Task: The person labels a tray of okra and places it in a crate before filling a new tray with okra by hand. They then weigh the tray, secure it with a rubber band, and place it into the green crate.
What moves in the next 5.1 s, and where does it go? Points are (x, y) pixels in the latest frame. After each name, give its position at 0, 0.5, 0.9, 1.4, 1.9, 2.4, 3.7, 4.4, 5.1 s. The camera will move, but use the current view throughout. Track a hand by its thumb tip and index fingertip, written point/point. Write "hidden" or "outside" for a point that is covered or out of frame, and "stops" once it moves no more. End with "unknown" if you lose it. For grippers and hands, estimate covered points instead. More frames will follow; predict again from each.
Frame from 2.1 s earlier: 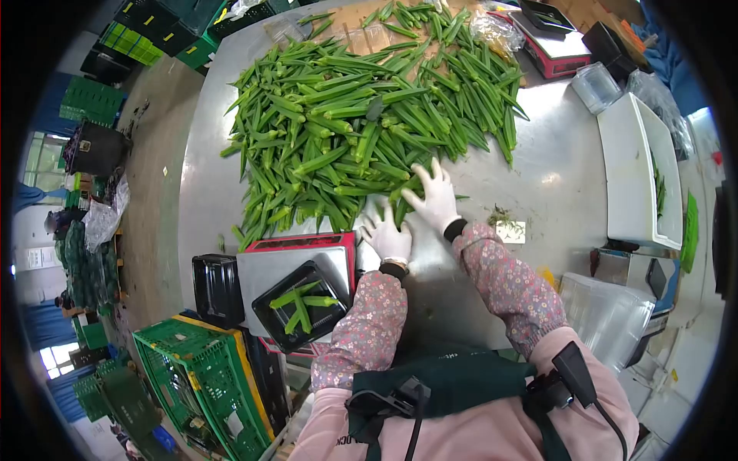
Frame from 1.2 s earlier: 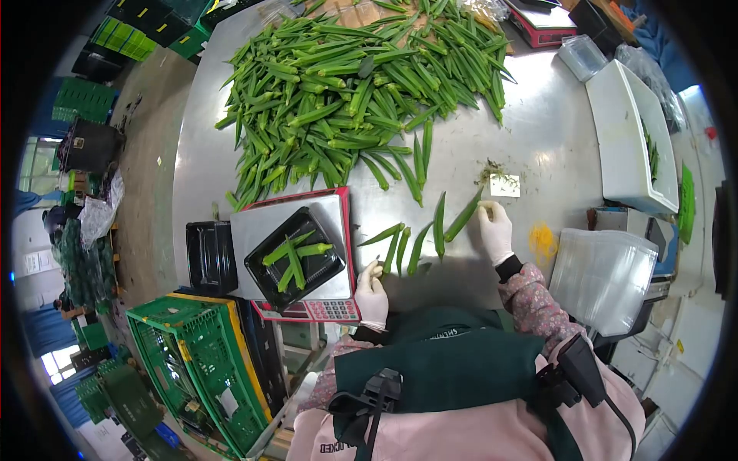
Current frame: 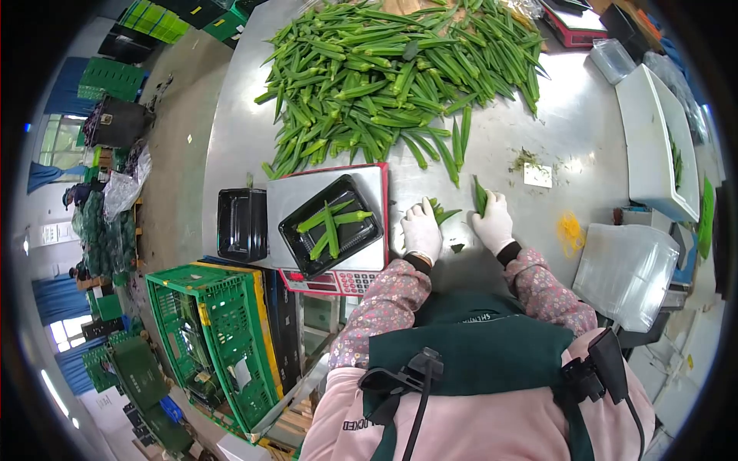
bunch of four okra pods: (437, 213) (430, 226) (413, 241) (336, 224) (313, 240) (313, 240) hidden hidden hidden
pair of okra pods: (480, 198) (490, 212) (487, 216) (459, 233) (336, 228) (326, 244) hidden hidden hidden
bunch of long okra pods: (455, 148) (455, 148) (455, 148) (455, 148) (455, 148) (455, 148) (462, 139) (478, 180) (440, 203)
left hand: (432, 225)/(420, 197) (422, 226)/(445, 203) (396, 241)/(435, 204) (329, 244)/(312, 202) (298, 259)/(278, 234) (310, 264)/(296, 243) (342, 253)/(327, 227) (329, 255)/(322, 232) (306, 274)/(297, 255)
right hand: (479, 212)/(488, 190) (504, 211)/(473, 193) (508, 208)/(465, 190) (463, 226)/(434, 214) (335, 247)/(312, 215) (353, 225)/(343, 210) (448, 157)/(464, 128) (476, 184)/(467, 164) (447, 195)/(416, 180)

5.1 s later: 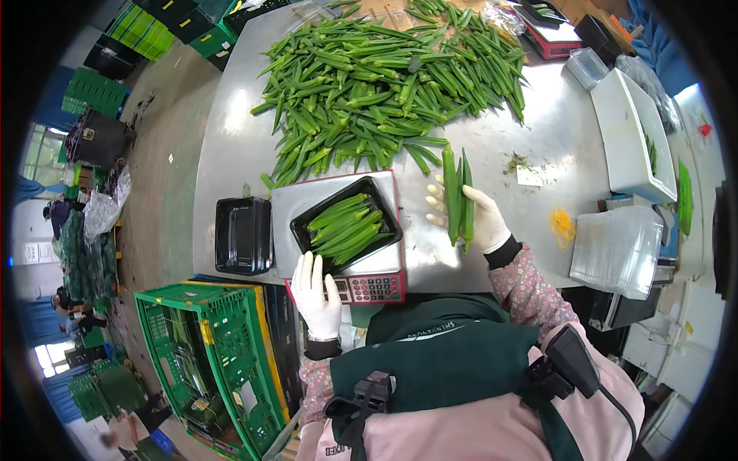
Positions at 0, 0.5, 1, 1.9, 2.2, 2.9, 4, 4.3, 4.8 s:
bunch of long okra pods: (458, 198) (433, 209) (423, 213) (412, 228) (418, 225) (405, 239) (272, 292) (326, 275) (418, 222)
left hand: (327, 278)/(318, 257) (315, 291)/(306, 271) (314, 294)/(305, 276) (407, 248)/(415, 251) (409, 266)/(415, 253) (400, 263)/(412, 255) (284, 311)/(293, 303) (330, 303)/(332, 293) (391, 288)/(388, 270)
right hand: (469, 188)/(438, 177) (433, 207)/(411, 195) (421, 208)/(401, 196) (406, 230)/(388, 209) (417, 222)/(395, 205) (401, 240)/(382, 222) (331, 229)/(319, 215) (340, 291)/(331, 263) (411, 225)/(401, 224)

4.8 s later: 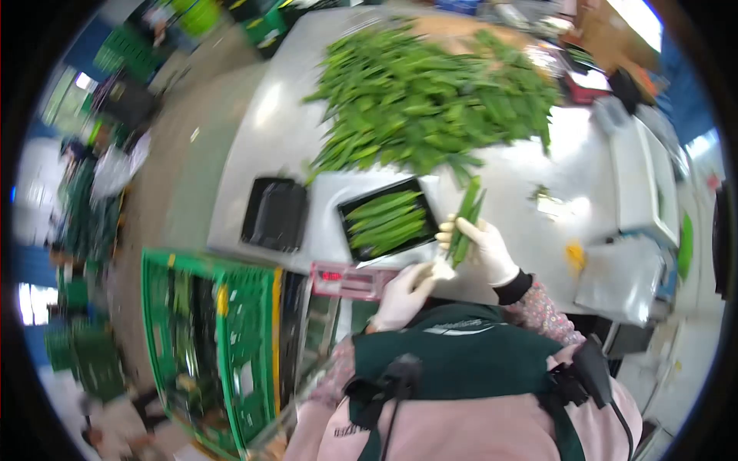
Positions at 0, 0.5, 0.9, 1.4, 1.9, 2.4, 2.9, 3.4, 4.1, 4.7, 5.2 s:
bunch of long okra pods: (466, 221) (671, 176) hidden hidden hidden hidden hidden hidden hidden hidden hidden
small handful of okra pods: hidden hidden (469, 168) (463, 164) (495, 177) (477, 217) (426, 229) (382, 248) (389, 245) hidden hidden
single okra pod: hidden hidden hidden hidden (473, 177) (453, 218) (363, 255) (351, 283) (443, 231) (456, 181) (456, 181)
left hand: (430, 280)/(428, 263) (440, 271)/(444, 257) (453, 273)/(454, 258) (443, 277)/(441, 261) (451, 274)/(451, 258) (453, 221)/(448, 207) (355, 257)/(362, 243) (340, 284)/(354, 273) (403, 274)/(415, 261) (405, 276)/(395, 255) (380, 248)/(367, 225)
right hand: (462, 222)/(450, 221) (670, 172)/(661, 167) (514, 187)/(506, 186) (462, 179)/(473, 160) (489, 188)/(473, 184) (480, 228)/(450, 226) (435, 252)/(414, 237) (395, 260)/(390, 245) (436, 257)/(441, 254) (514, 217)/(513, 209) (637, 281)/(644, 279)

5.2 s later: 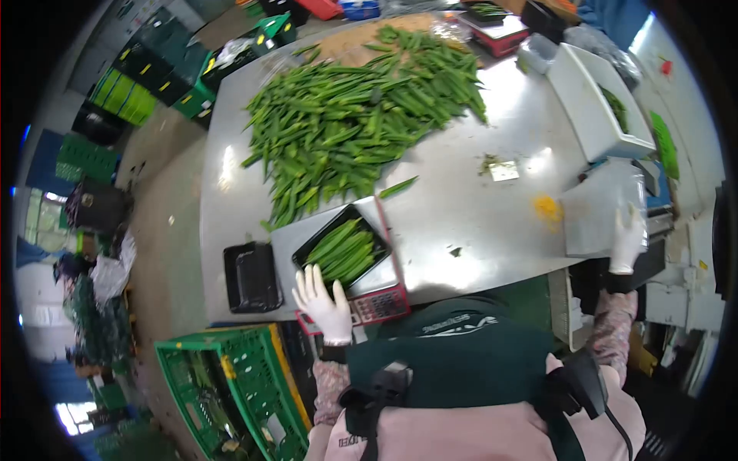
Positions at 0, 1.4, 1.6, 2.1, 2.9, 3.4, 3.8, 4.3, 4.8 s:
black tray of okra: (340, 250) (340, 250) (340, 250) (340, 250) (337, 256) (334, 256) (332, 261) (343, 271) (357, 268)
clear plastic lid: hidden (625, 196) (629, 190) (423, 258) (332, 258) (329, 258) (329, 261) (345, 269) (360, 267)
left hand: (336, 283)/(316, 267) (322, 274)/(316, 266) (317, 279)/(312, 269) (396, 287)/(381, 262) (307, 283)/(289, 273) (301, 281)/(288, 269) (302, 258)/(293, 245) (326, 273)/(328, 268) (340, 282)/(348, 276)
right hand: (618, 211)/(627, 205) (626, 206)/(632, 214) (634, 203)/(639, 208) (460, 257)/(454, 242) (347, 222)/(352, 208) (341, 231)/(351, 204) (339, 234)/(350, 210) (370, 230)/(373, 212) (546, 208)/(552, 208)

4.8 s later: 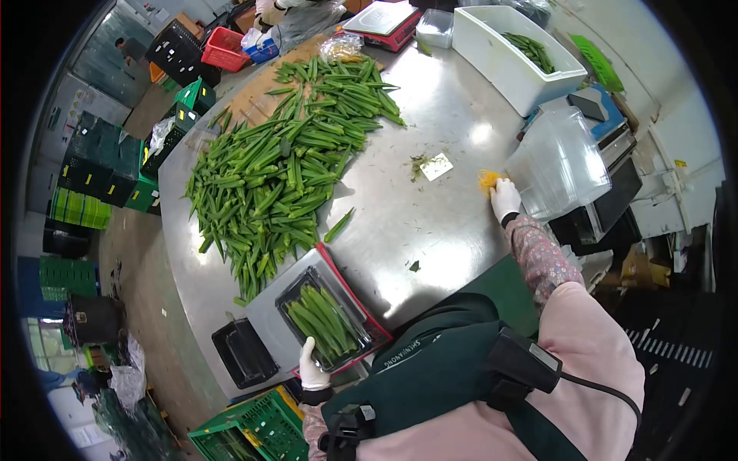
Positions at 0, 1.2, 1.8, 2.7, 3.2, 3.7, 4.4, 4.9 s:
black tray of okra: (324, 319) (352, 287) (322, 374) (236, 454) hidden hidden hidden hidden
lidded black tray of okra: hidden (444, 75) (444, 75) (444, 75) (444, 75) (444, 75) (439, 73) (328, 201)
clear plastic lid: (324, 319) (346, 295) (316, 384) (235, 456) hidden hidden hidden hidden
yellow rubber band: (491, 182) hidden hidden (231, 458) hidden hidden hidden hidden
left hand: (311, 339)/(317, 330) (325, 327)/(332, 307) (313, 399)/(294, 362) outside (259, 441)/(269, 438) (221, 444)/(214, 445) (301, 317)/(295, 306) (338, 263)/(318, 253)
right hand: (492, 186)/(498, 183) (348, 278)/(342, 281) (265, 311)/(263, 320) (336, 338)/(327, 331) (358, 309)/(358, 303) (454, 117)/(451, 121) (447, 73)/(453, 81) (363, 218)/(357, 212)

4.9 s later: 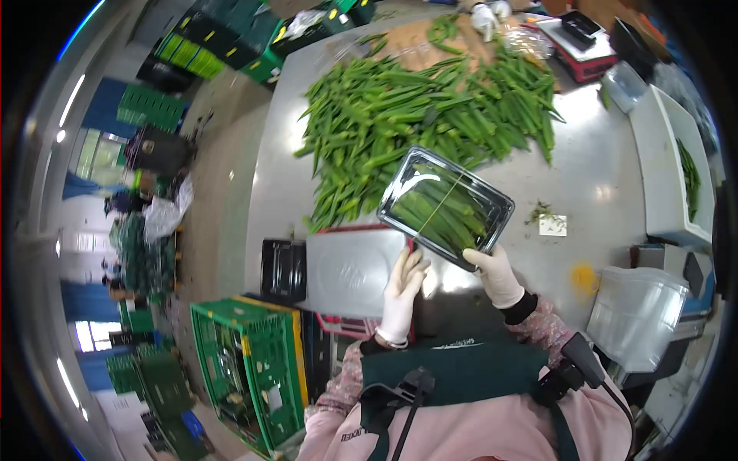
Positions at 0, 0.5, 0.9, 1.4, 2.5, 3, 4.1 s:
lidded black tray of okra: (445, 209) (336, 297) (221, 381) (253, 361) hidden hidden hidden
empty black tray: (284, 270) (284, 270) (284, 270) (284, 270) (283, 268) (273, 268) (341, 264)
loose cluster of okra pods: hidden hidden hidden hidden hidden (404, 167) (439, 222)
left hand: (419, 275)/(407, 248) (322, 329)/(311, 310) (215, 399)/(215, 387) (247, 379)/(253, 376) (290, 286)/(289, 285) (272, 291)/(271, 292) (347, 304)/(344, 294)
right hand: (467, 252)/(465, 238) (371, 350)/(366, 323) (442, 339)/(442, 338) (520, 224)/(519, 219) (392, 205)/(403, 164) (403, 185)/(395, 164) (451, 238)/(454, 206)

